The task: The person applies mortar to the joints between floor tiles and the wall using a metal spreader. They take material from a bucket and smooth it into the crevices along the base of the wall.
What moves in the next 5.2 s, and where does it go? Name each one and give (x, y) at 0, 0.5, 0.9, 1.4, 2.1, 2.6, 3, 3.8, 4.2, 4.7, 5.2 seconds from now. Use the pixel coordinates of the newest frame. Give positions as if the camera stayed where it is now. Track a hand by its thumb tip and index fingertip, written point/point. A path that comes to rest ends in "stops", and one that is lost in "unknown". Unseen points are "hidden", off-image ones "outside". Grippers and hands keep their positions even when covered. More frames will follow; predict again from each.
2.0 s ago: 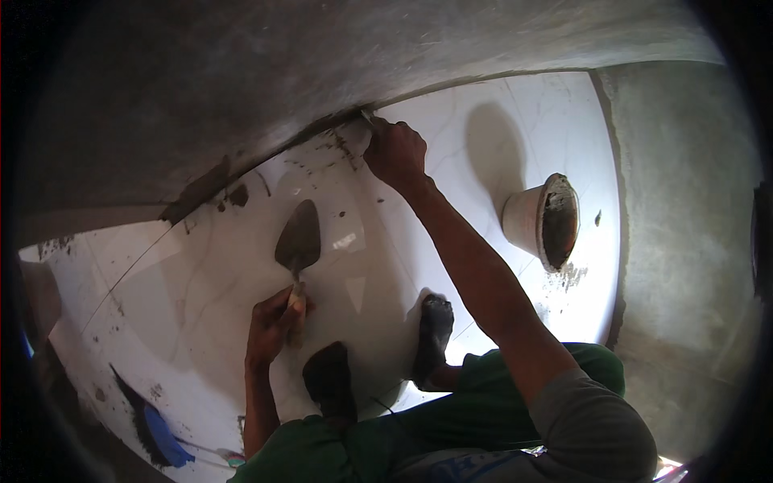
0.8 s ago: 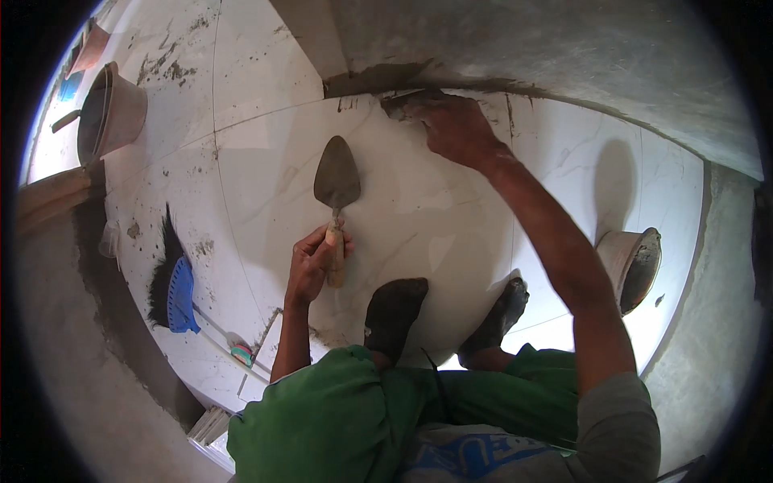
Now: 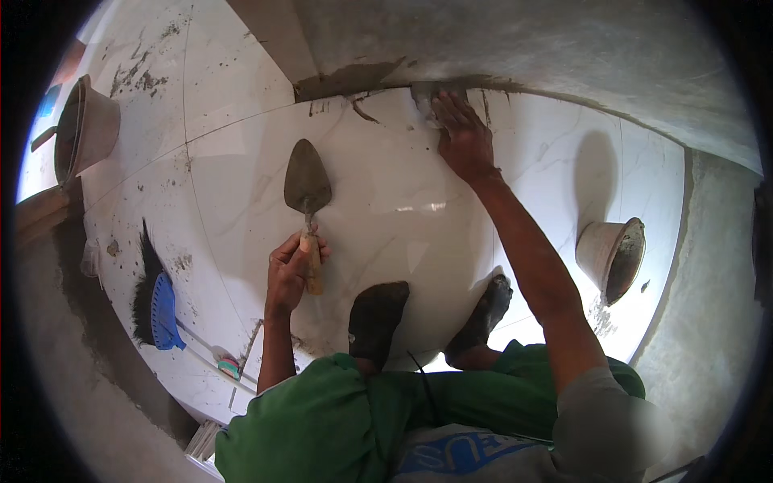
pointed trowel with wooden handle: (308, 203) (308, 199) (306, 201) (241, 202) stops
flat rectangular metal spreader: (434, 99) (426, 103) (363, 109) (330, 122) (411, 98) (428, 131) (509, 92) (518, 94) (395, 101) (382, 115) (419, 108)
left hand: (305, 241)/(316, 228) (307, 238)/(318, 225) (301, 238)/(314, 224) (242, 235)/(254, 218) stops
right hand: (451, 125)/(435, 99) (448, 129)/(430, 109) (388, 128)/(369, 113) (368, 137)/(345, 128) (429, 126)/(410, 100) (439, 153)/(432, 131) (503, 106)/(509, 103) (526, 106)/(525, 98) (393, 117)/(396, 116) (397, 121)/(399, 117) (432, 120)/(434, 110)

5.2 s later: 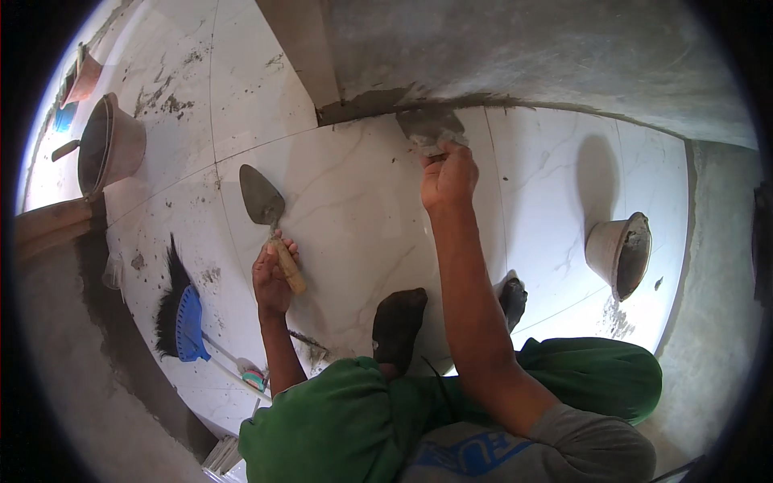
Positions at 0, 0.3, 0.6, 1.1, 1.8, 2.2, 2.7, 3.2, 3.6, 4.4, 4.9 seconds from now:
pointed trowel with wooden handle: (269, 216) (267, 218) (268, 216) (269, 218) (266, 218) (268, 218) (267, 218) (264, 218) (267, 216) (262, 219) (353, 231)
flat rectangular metal spreader: (431, 128) (443, 126) (419, 128) (413, 123) (492, 111) (428, 117) (347, 137) (342, 158) (548, 175) (402, 138) (363, 168)
left hand: (268, 249)/(279, 233) (267, 249)/(278, 232) (267, 247)/(279, 231) (268, 248)/(278, 233) (268, 248)/(277, 232) (268, 250)/(277, 235) (268, 249)/(277, 233) (266, 248)/(275, 232) (264, 246)/(276, 231) (261, 250)/(272, 235) (325, 253)/(350, 249)
right hand: (444, 138)/(444, 130) (446, 151)/(445, 133) (427, 158)/(422, 132) (425, 152)/(411, 128) (491, 129)/(497, 119) (419, 139)/(427, 117) (357, 159)/(357, 139) (352, 178)/(353, 163) (536, 181)/(540, 170) (418, 147)/(415, 136) (407, 194)/(392, 181)

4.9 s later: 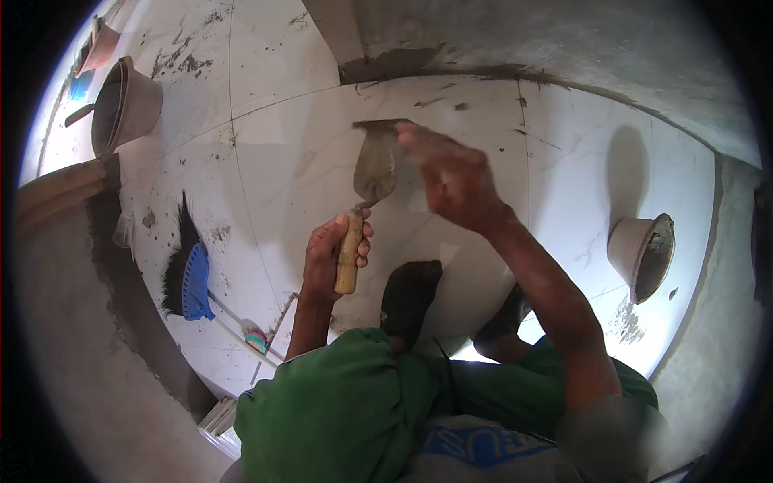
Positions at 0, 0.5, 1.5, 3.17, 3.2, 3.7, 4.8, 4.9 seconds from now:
pointed trowel with wooden handle: (371, 193) (386, 178) (386, 184) (238, 195) (234, 199) stops
flat rectangular metal spreader: (385, 127) (490, 129) (539, 94) (407, 103) (408, 105) (388, 79) (417, 76) (423, 68)
left hand: (339, 215)/(366, 213) (331, 206)/(370, 204) (349, 204)/(376, 203) (260, 211)/(269, 207) (254, 211)/(263, 208) (246, 217)/(256, 212) stops
right hand: (430, 159)/(415, 142) (504, 166)/(493, 140) (542, 110)/(542, 101) (421, 111)/(424, 105) (420, 111)/(423, 106) (405, 67)/(409, 71) (437, 71)/(430, 73) (441, 62)/(433, 63)

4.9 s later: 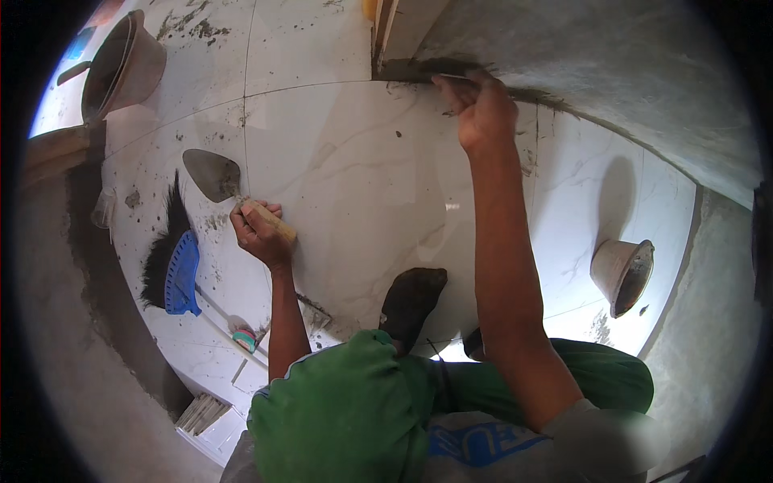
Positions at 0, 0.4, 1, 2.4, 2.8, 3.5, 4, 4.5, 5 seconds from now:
pointed trowel with wooden handle: (228, 190) (227, 192) (224, 192) (234, 193) (379, 198) (432, 195) (403, 159) (410, 199) (250, 181)
flat rectangular metal spreader: (457, 80) (402, 168) (393, 76) (421, 131) (401, 144) (469, 138) (467, 166) (470, 133) (450, 97)
left hand: (245, 206)/(254, 201) (244, 209)/(253, 202) (244, 208)/(254, 205) (243, 208)/(254, 202) (348, 212)/(370, 210) (379, 207)/(406, 210) (390, 198)/(395, 187) (402, 235)/(394, 225) (258, 200)/(265, 199)
right hand: (476, 77)/(466, 76) (415, 174)/(406, 170) (410, 72)/(407, 74) (446, 147)/(432, 138) (422, 182)/(415, 153) (469, 177)/(474, 144) (492, 174)/(477, 171) (506, 141)/(487, 130) (457, 126)/(455, 99)

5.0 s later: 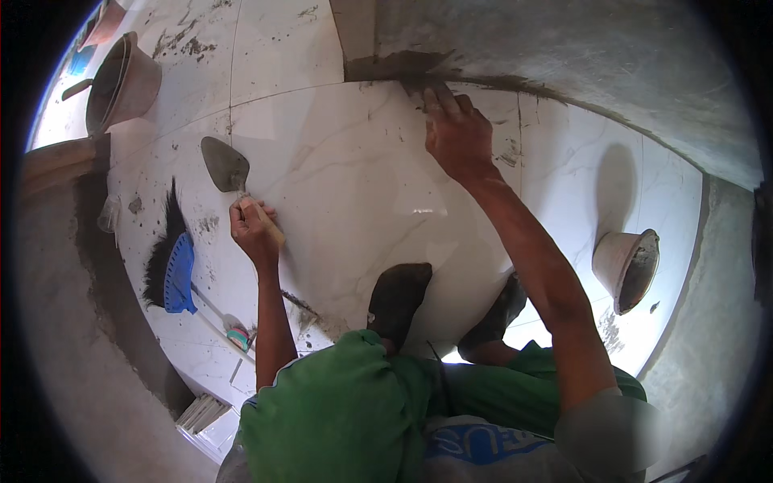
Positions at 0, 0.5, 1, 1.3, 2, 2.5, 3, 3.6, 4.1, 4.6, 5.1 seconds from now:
flat rectangular metal spreader: (425, 92) (428, 96) (410, 110) (414, 156) (597, 215) (594, 238) (660, 280) (613, 263) (632, 236) (534, 134) (530, 124)
left hand: (248, 201)/(255, 201) (245, 204)/(252, 197) (244, 204)/(252, 198) (248, 201)/(255, 195) (226, 208)/(226, 205) (237, 277)/(227, 270) (314, 196)/(316, 177) (364, 245)/(363, 226) (420, 336)/(414, 311) (393, 384)/(389, 366) (392, 266)/(396, 246)
right hand: (434, 120)/(430, 93) (427, 130)/(420, 99) (416, 139)/(406, 110) (437, 177)/(426, 163) (606, 215)/(611, 200) (595, 248)/(602, 234) (661, 289)/(660, 281) (616, 282)/(613, 278) (642, 241)/(644, 230) (553, 146)/(548, 133) (549, 125)/(542, 121)

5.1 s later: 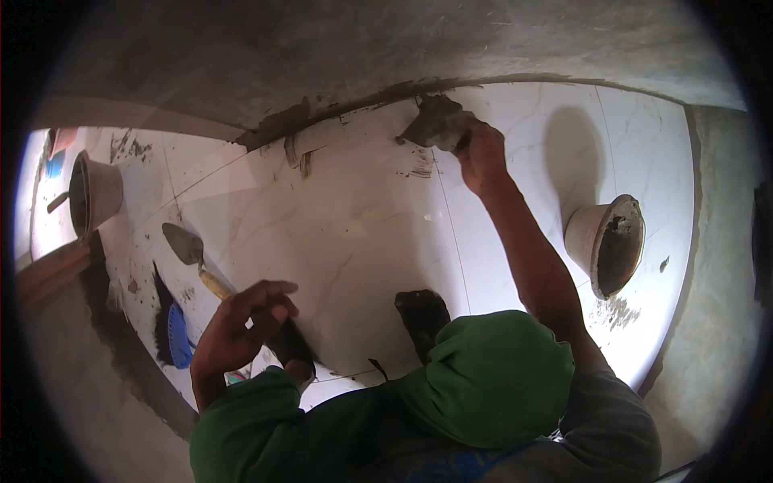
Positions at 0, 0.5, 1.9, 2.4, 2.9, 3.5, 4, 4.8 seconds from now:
flat rectangular metal spreader: (436, 124) (433, 85) (428, 121) (438, 98) (472, 81) (519, 109) (533, 91) (470, 90)
left hand: (285, 321)/(293, 301) (251, 283)/(261, 262) (246, 226)/(238, 216) (248, 225)/(240, 217) (249, 224)/(240, 216) (245, 226)/(237, 217) (247, 227)/(238, 218) (252, 226)/(242, 216)
right hand: (458, 118)/(450, 116) (451, 84)/(446, 83) (438, 124)/(437, 117) (453, 113)/(454, 104) (488, 80)/(488, 84) (530, 119)/(515, 118) (529, 96)/(523, 99) (469, 100)/(461, 109)

